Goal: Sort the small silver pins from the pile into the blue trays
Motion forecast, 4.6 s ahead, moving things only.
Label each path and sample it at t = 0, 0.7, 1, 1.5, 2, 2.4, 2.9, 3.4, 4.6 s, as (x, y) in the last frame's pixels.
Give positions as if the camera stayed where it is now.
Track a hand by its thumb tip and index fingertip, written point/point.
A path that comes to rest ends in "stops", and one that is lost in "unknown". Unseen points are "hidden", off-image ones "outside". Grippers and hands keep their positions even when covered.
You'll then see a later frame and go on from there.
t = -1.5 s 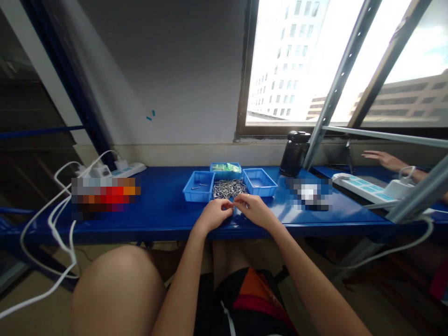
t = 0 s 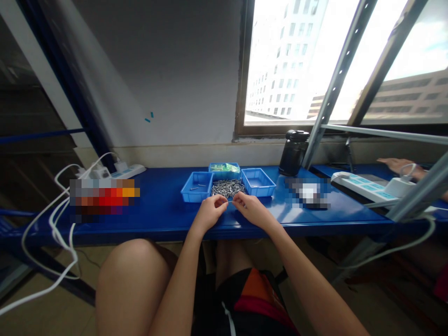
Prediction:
small silver pin: (230, 201) (230, 203) (230, 202) (232, 202) (229, 200) (229, 200) (222, 196) (217, 194) (230, 205)
left hand: (228, 204)/(229, 205) (228, 205)/(229, 206) (230, 203)/(230, 204) (233, 206)/(236, 202) (227, 202)/(229, 203) (229, 200)/(229, 205) (223, 196)/(220, 201) (221, 195)/(219, 194) (224, 208)/(230, 209)

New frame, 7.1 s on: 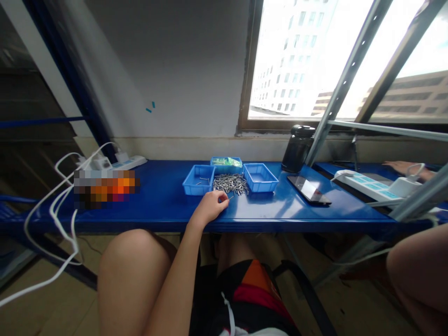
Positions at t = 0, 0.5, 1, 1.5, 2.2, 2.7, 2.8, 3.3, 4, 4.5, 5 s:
left hand: (227, 201)/(228, 204) (227, 201)/(228, 202) (227, 201)/(228, 203) (226, 202)/(229, 205) (228, 202)/(228, 203) (230, 205)/(236, 198) (231, 205)/(236, 199) (231, 202)/(231, 204) (228, 203)/(229, 204) (232, 203)/(233, 198) (231, 203)/(233, 201)

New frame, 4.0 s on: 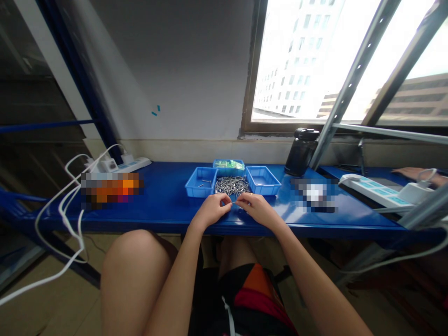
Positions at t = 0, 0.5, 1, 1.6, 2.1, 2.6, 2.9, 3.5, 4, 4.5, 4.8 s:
left hand: (231, 205)/(232, 206) (234, 205)/(236, 201) (234, 206)/(236, 204) (231, 201)/(231, 203) (211, 183)/(206, 180) (232, 198)/(233, 198) (232, 200)/(235, 199) (233, 200)/(235, 198) (234, 204)/(236, 204) (234, 200)/(235, 205) (234, 199)/(234, 202)
right hand: (237, 203)/(237, 206) (238, 202)/(235, 206) (238, 204)/(237, 206) (240, 199)/(239, 200) (242, 199)/(240, 194) (242, 199)/(240, 197) (246, 197)/(242, 195) (252, 192)/(247, 192) (245, 199)/(242, 199) (243, 197)/(241, 196) (242, 199)/(240, 202)

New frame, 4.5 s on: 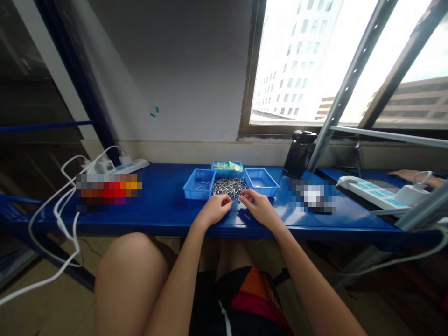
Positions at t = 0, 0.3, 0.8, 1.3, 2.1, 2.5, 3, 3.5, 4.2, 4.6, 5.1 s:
left hand: (232, 203)/(233, 207) (232, 202)/(232, 205) (235, 204)/(236, 205) (235, 206)/(235, 210) (236, 206)/(237, 204) (233, 206)/(233, 205) (233, 203)/(233, 205) (234, 204)/(235, 201) (232, 206)/(235, 207) (232, 201)/(232, 202) (235, 207)/(238, 200)
right hand: (241, 199)/(239, 198) (240, 202)/(238, 205) (237, 206)/(235, 208) (237, 204)/(235, 206) (236, 206)/(235, 211) (236, 204)/(235, 204) (240, 200)/(239, 204) (237, 205)/(236, 209) (240, 200)/(238, 202) (240, 201)/(237, 203) (238, 204)/(236, 207)

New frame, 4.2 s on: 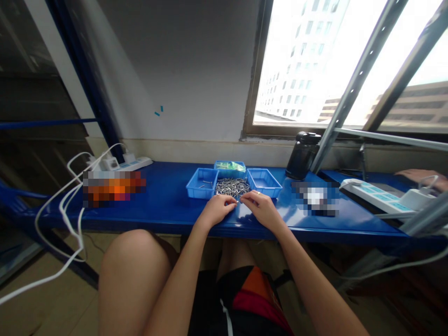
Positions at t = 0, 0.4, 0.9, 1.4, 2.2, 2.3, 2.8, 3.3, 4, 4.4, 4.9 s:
small silver pin: (238, 200) (237, 198) (239, 201) (238, 199) (236, 203) (238, 202) (237, 204) (238, 202) (237, 199) (236, 199) (253, 176)
left hand: (235, 205)/(238, 206) (235, 200)/(235, 201) (239, 206)/(242, 199) (235, 201)/(236, 202) (237, 206)/(238, 207) (238, 206)/(238, 207) (238, 207)/(237, 209) (238, 206)/(236, 210) (234, 199)/(234, 204) stops
right hand: (243, 200)/(241, 201) (243, 200)/(240, 202) (241, 203)/(239, 206) (242, 202)/(241, 205) (238, 207)/(237, 204) (240, 204)/(240, 201) (263, 202)/(261, 199) (242, 201)/(239, 202) (243, 200)/(240, 202) (241, 203)/(242, 205) (251, 192)/(253, 182)

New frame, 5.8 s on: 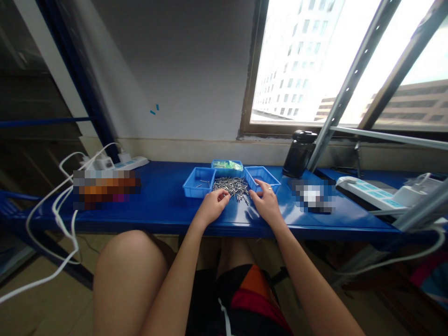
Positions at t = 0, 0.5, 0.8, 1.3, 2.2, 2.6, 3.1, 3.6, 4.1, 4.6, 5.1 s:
small silver pin: hidden (244, 197) (243, 198) (260, 181) hidden hidden hidden hidden hidden hidden hidden
small silver pin: hidden hidden hidden hidden hidden hidden (246, 196) (245, 194) (236, 198) stops
right hand: (252, 190)/(253, 181) (244, 199)/(246, 200) (245, 202)/(247, 205) (262, 182)/(262, 184) (255, 198)/(253, 197) (244, 200)/(243, 197) (248, 199)/(247, 198) (251, 198)/(246, 196) (242, 203)/(238, 201) (238, 202)/(236, 204) (238, 204)/(236, 208)

